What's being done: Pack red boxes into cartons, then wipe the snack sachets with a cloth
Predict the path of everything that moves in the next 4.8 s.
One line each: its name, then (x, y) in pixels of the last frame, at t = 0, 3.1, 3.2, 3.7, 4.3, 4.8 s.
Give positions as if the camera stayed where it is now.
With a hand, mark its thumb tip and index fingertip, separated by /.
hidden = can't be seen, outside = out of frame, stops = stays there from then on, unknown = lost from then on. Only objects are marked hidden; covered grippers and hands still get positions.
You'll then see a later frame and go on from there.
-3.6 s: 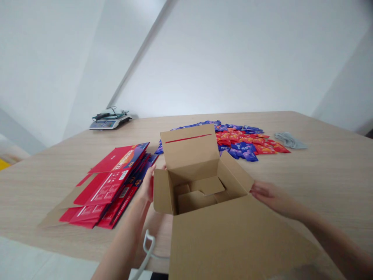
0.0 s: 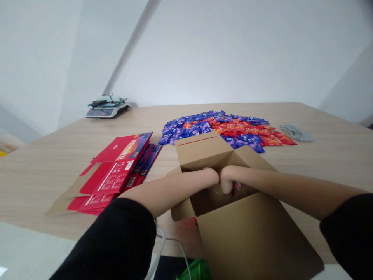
right hand: (218, 197)/(222, 192) (220, 201)/(225, 200) (220, 201)/(226, 200) (220, 193)/(227, 190) (223, 195)/(229, 192) (220, 198)/(229, 193)

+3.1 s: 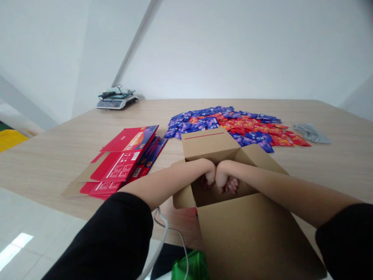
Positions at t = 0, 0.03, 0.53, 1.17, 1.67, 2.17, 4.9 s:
red printed cardboard box: (226, 196) (226, 196) (226, 193) (226, 192) (225, 193) (226, 192) (146, 110)
left hand: (222, 192)/(218, 190) (222, 192)/(218, 190) (217, 188)/(215, 186) (212, 186)/(212, 187) (214, 191)/(213, 191) (220, 184)/(214, 189) unknown
right hand: (222, 197)/(227, 197) (223, 198)/(229, 197) (223, 189)/(230, 187) (225, 192)/(232, 189) (223, 194)/(233, 190) (226, 193)/(231, 190) (149, 128)/(147, 125)

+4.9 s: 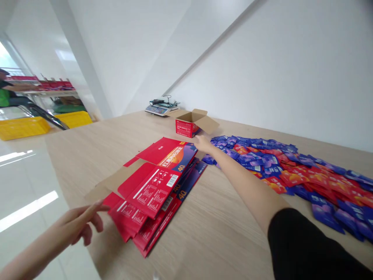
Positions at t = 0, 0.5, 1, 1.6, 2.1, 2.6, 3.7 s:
red printed cardboard box: (154, 169) (156, 172) (220, 160) (346, 245) (358, 272) outside outside
right hand: (194, 144)/(191, 140) (190, 150)/(191, 150) (283, 171)/(280, 159) outside unknown

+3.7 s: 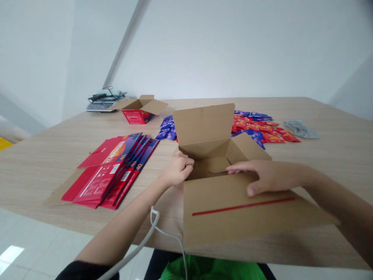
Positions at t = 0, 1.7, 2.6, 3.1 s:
red printed cardboard box: (216, 171) (209, 188) (220, 195) (220, 197)
left hand: (192, 166)/(185, 172) (193, 192)/(190, 197) (211, 199)/(206, 195) (206, 205)/(203, 200)

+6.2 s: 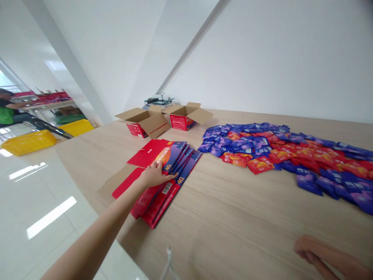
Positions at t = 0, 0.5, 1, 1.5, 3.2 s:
red printed cardboard box: (146, 167) (150, 166) (201, 172) (323, 262) (331, 266)
left hand: (174, 175)/(162, 164) (159, 176)/(158, 175) (182, 198)/(196, 180) outside (232, 153)/(235, 149)

